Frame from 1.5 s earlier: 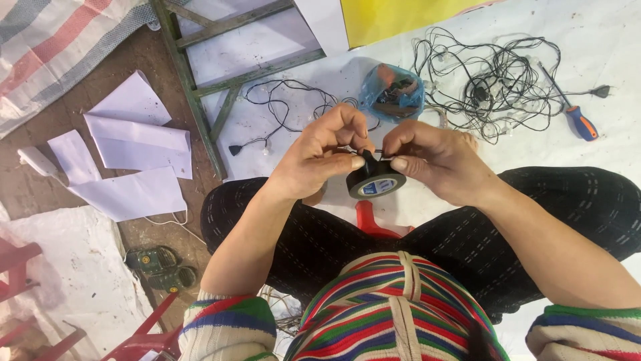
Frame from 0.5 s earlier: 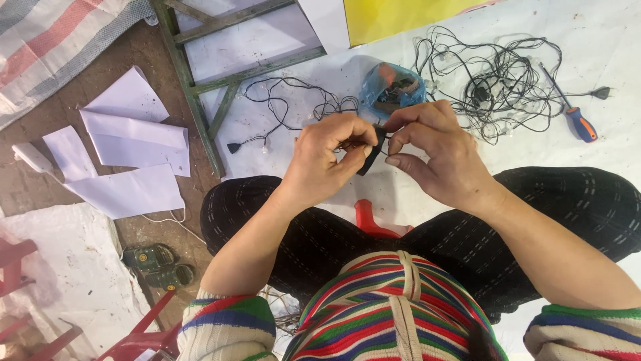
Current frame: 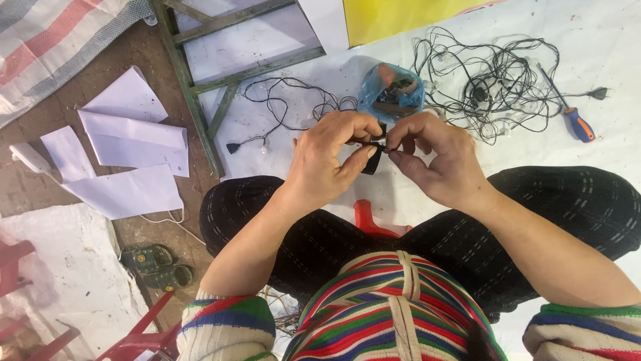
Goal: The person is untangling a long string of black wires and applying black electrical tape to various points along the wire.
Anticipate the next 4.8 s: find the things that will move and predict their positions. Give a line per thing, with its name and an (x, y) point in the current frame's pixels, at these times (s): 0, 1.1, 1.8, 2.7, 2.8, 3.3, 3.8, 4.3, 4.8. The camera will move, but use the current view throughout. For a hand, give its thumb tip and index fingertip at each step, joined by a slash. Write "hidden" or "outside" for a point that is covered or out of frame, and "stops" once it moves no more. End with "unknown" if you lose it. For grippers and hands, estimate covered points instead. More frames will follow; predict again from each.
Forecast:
roll of black electrical tape: (374, 154) (376, 133) (377, 151) (373, 156) (373, 156) (375, 153) (373, 165) (372, 155) (372, 154)
black string-light wire: (382, 147) (388, 136) (383, 136) (379, 157) (379, 156) (381, 159) (379, 161) (379, 157) (379, 154)
left hand: (373, 145)/(380, 130) (373, 140)/(380, 138) (372, 142)/(371, 129) (368, 155)/(372, 150) (369, 156)/(374, 151) (372, 159)/(377, 159) (371, 159)/(375, 159) (374, 160)/(369, 157) (370, 153)/(363, 161)
right hand: (388, 154)/(389, 135) (390, 144)/(397, 141) (382, 144)/(392, 135) (387, 161)/(387, 170) (389, 161)/(386, 170) (391, 163)/(385, 169) (386, 162)/(386, 164) (381, 160)/(395, 146) (380, 159)/(395, 145)

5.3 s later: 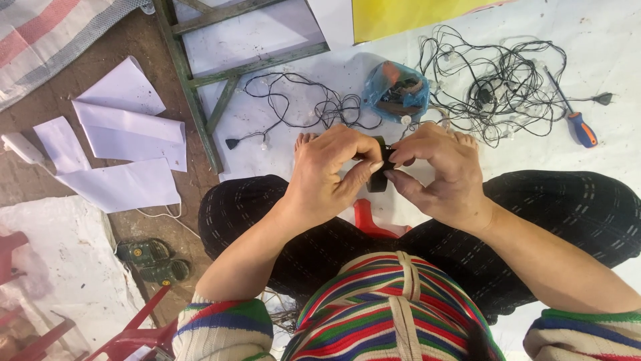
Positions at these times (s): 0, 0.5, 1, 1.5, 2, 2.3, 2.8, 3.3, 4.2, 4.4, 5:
roll of black electrical tape: (378, 167) (385, 165) (382, 149) (375, 155) (371, 145) (378, 150) (374, 171) (375, 146) (396, 111) (403, 102) (412, 107)
black string-light wire: (388, 160) (392, 159) (390, 157) (383, 152) (382, 141) (387, 145) (390, 157) (384, 155) (387, 149) (390, 142) (389, 142)
left hand: (380, 158)/(381, 159) (382, 159)/(391, 150) (380, 151)/(384, 155) (372, 154)/(374, 152) (372, 141)/(380, 142) (380, 146)/(384, 152) (384, 152)/(386, 159) (380, 150)/(382, 154) (381, 152)/(388, 152) (378, 147)/(379, 136) (379, 145)/(387, 143)
right hand: (384, 168)/(390, 159) (394, 164)/(404, 160) (394, 155)/(399, 156) (391, 153)/(392, 150) (384, 154)/(392, 152) (401, 134)/(398, 130) (383, 146)/(379, 133) (388, 134)/(384, 148) (399, 133)/(401, 122) (404, 137)/(409, 124) (404, 148)/(415, 129)

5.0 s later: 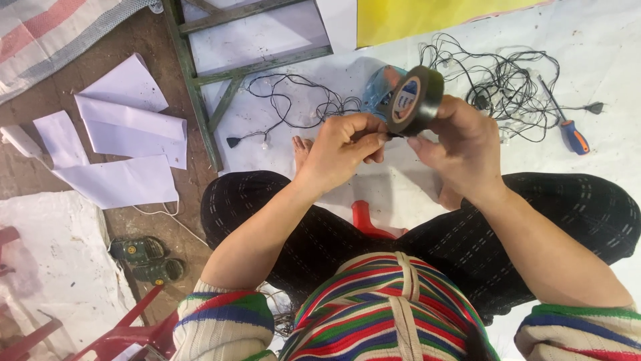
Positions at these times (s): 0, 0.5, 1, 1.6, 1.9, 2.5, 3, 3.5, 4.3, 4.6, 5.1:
roll of black electrical tape: (415, 101) (403, 172) (384, 155) (395, 133) (388, 145) (393, 119) (396, 115) (419, 98) (427, 90) stops
black string-light wire: (392, 135) (379, 152) (389, 148) (401, 152) (394, 151) (405, 133) (407, 133) (402, 132) (407, 126) stops
left hand: (383, 139)/(390, 137) (379, 141)/(384, 152) (385, 148)/(390, 147) (390, 150)/(398, 147) (374, 136)/(379, 126) (392, 136)/(393, 128) (396, 145)/(388, 133) (394, 135)/(394, 119) (401, 131)/(406, 123) stops
right hand: (407, 141)/(417, 123) (400, 193)/(409, 177) (404, 178)/(397, 178) (385, 169)/(414, 117) (385, 171)/(404, 131) (392, 158)/(414, 120) (402, 138)/(409, 134) (428, 122)/(428, 110) (437, 117)/(433, 101) (449, 105)/(444, 104) (442, 115)/(438, 99)

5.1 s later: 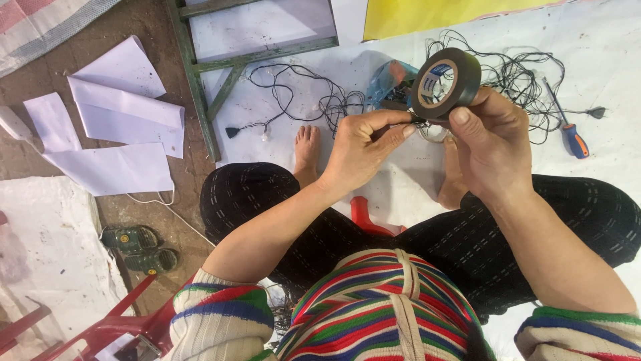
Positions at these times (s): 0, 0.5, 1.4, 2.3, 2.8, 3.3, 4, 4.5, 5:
roll of black electrical tape: (445, 84) (426, 124) (401, 168) (410, 149) (406, 137) (408, 135) (413, 137) (439, 99) (449, 109)
black string-light wire: (418, 122) (400, 128) (417, 148) (420, 134) (412, 137) (412, 140) (416, 136) (414, 127) (412, 133)
left hand: (412, 129)/(417, 119) (399, 122)/(402, 134) (406, 147)/(415, 151) (405, 142)/(405, 145) (403, 132)/(404, 139) (399, 136)/(398, 142) (404, 137)/(401, 148) (406, 134)/(407, 130) (416, 138)/(420, 141)
right hand: (456, 114)/(451, 97) (414, 157)/(431, 151) (415, 160)/(422, 140) (427, 146)/(430, 129) (407, 150)/(418, 129) (417, 142)/(420, 138) (419, 127)/(414, 137) (423, 138)/(434, 124) (429, 144)/(439, 132)

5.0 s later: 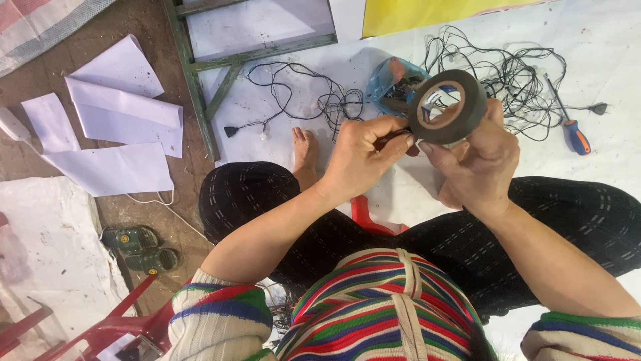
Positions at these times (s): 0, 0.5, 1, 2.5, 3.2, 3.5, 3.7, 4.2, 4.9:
roll of black electrical tape: (447, 106) (453, 122) (462, 132) (404, 167) (404, 172) (410, 164) (415, 162) (418, 162) (419, 167)
black string-light wire: (410, 131) (409, 137) (411, 135) (397, 149) (392, 153) (398, 138) (403, 142) (407, 142) (395, 152)
left hand: (413, 136)/(418, 139) (395, 136)/(390, 151) (420, 142)/(419, 142) (391, 150)/(396, 141) (395, 154)/(388, 163) (395, 144)/(396, 147) (402, 150)/(405, 146) (401, 151)/(407, 139) (393, 157)/(392, 154)
right hand: (426, 142)/(437, 129) (425, 141)/(438, 140) (440, 154)/(444, 151) (389, 181)/(401, 161) (390, 190)/(405, 169) (399, 180)/(415, 167) (401, 178)/(417, 163) (406, 175)/(419, 159) (404, 172)/(413, 164)

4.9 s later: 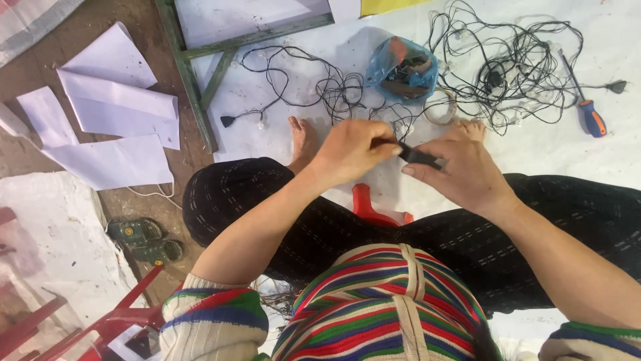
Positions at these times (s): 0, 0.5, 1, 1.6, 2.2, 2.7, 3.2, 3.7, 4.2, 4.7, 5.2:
roll of black electrical tape: (421, 157) (416, 162) (409, 160) (416, 155) (416, 151) (429, 127) (432, 122) (537, 59) (509, 129) hidden hidden
black string-light wire: (396, 141) (398, 148) (394, 146) (400, 147) (401, 145) (414, 118) (417, 114) (407, 70) (413, 85) (438, 99) (438, 112)
left hand: (393, 147)/(392, 144) (394, 156)/(387, 158) (385, 153)/(381, 156) (395, 151)/(387, 157) (397, 149)/(385, 157) (411, 125)/(395, 132) (412, 99)/(404, 107) (401, 74)/(405, 83) (409, 106)/(419, 96) (429, 107)/(444, 108) (421, 126)/(441, 113)
right hand: (404, 163)/(415, 154) (403, 168)/(417, 168) (404, 174)/(415, 165) (406, 164)/(422, 160) (406, 162)/(425, 161) (418, 137)/(434, 148) (420, 141)/(433, 153) (513, 78)/(523, 91) (513, 148)/(517, 140) (482, 67)/(465, 54) (450, 116)/(447, 112)

